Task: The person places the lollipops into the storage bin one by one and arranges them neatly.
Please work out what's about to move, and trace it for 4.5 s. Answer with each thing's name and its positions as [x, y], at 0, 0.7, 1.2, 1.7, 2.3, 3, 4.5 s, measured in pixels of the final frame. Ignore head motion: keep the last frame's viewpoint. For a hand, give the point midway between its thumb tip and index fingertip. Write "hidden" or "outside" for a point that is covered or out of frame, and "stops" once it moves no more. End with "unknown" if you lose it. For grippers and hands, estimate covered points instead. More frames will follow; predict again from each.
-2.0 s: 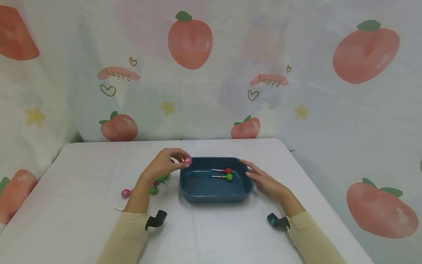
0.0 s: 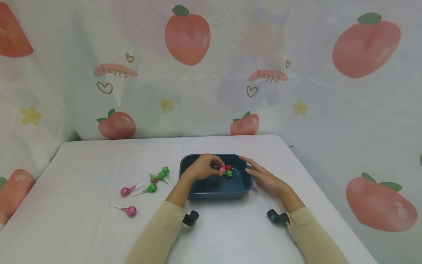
pink lollipop: [222, 170] [230, 178] stops
left hand: [231, 171] [239, 177] [238, 179] [236, 179] [234, 177] [232, 176] [214, 171]

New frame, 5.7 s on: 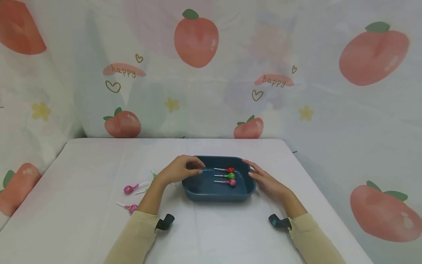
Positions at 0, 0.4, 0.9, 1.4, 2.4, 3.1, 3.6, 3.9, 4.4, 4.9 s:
left hand: [211, 170] [207, 167] [197, 161] [188, 161] [181, 165] [177, 165] [175, 167] [175, 167] [181, 170] [180, 170]

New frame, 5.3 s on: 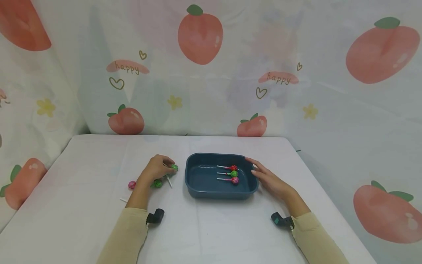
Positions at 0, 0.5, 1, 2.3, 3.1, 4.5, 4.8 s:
green lollipop: [174, 168] [174, 166] [176, 159] [192, 155] [208, 162] [229, 174] [232, 179]
left hand: [183, 167] [183, 166] [185, 159] [201, 156] [218, 162] [237, 175] [241, 179]

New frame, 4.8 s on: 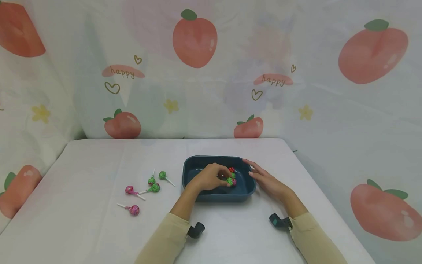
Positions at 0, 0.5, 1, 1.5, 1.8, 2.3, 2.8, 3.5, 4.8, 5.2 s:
green lollipop: [229, 181] [234, 187] stops
left hand: [238, 181] [242, 186] [241, 185] [239, 186] [238, 187] [237, 185] [237, 184] [221, 178] [198, 167] [183, 165]

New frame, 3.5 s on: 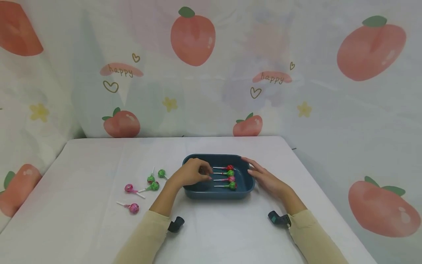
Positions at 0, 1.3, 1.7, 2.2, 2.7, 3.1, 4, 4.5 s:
left hand: [220, 176] [197, 165] [182, 163] [178, 166] [179, 168] [176, 172] [170, 174] [175, 171]

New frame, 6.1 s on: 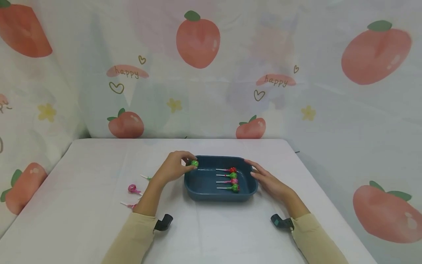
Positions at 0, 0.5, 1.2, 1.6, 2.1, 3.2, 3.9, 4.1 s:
green lollipop: [194, 164] [211, 170] [222, 179] [226, 181] [233, 184] [237, 188] [238, 191] [239, 192]
left hand: [204, 164] [220, 170] [231, 179] [236, 181] [243, 184] [247, 188] stops

